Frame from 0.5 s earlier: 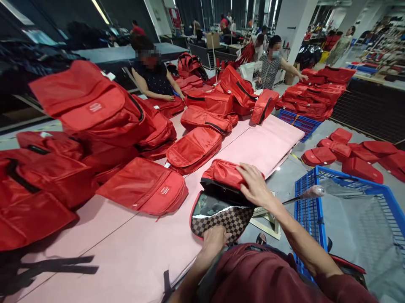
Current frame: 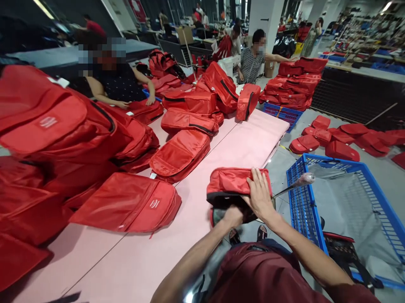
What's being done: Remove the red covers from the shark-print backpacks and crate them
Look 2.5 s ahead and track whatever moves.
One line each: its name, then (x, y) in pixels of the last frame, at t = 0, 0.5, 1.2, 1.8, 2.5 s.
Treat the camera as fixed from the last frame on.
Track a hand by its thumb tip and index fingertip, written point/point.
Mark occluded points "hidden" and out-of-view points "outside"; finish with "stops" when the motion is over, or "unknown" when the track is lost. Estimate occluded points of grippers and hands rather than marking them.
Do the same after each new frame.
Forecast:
shark-print checkered backpack with red cover: (237, 194) (288, 208) (299, 189) (296, 205) (295, 209)
left hand: (237, 211)/(240, 211) (292, 226)/(293, 225) (306, 165)/(301, 170) (307, 172)/(305, 172) (295, 176)/(286, 184)
right hand: (246, 192)/(243, 177) (324, 207)/(320, 201) (312, 166)/(312, 174) (319, 174)/(320, 186) (307, 172)/(311, 185)

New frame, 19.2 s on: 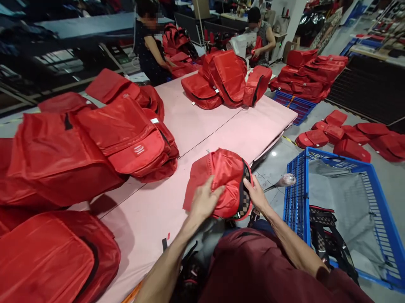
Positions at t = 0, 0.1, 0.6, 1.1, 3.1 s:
shark-print checkered backpack with red cover: (220, 183) (226, 178) (224, 173) (243, 207) (278, 193)
left hand: (221, 183)/(216, 174) (215, 179)/(211, 172) (203, 166)/(199, 166) (234, 167)/(231, 172) (289, 162)/(278, 169)
right hand: (243, 180)/(240, 176) (244, 173)/(241, 174) (256, 179)/(255, 180) (243, 182)/(234, 173) (304, 164)/(299, 177)

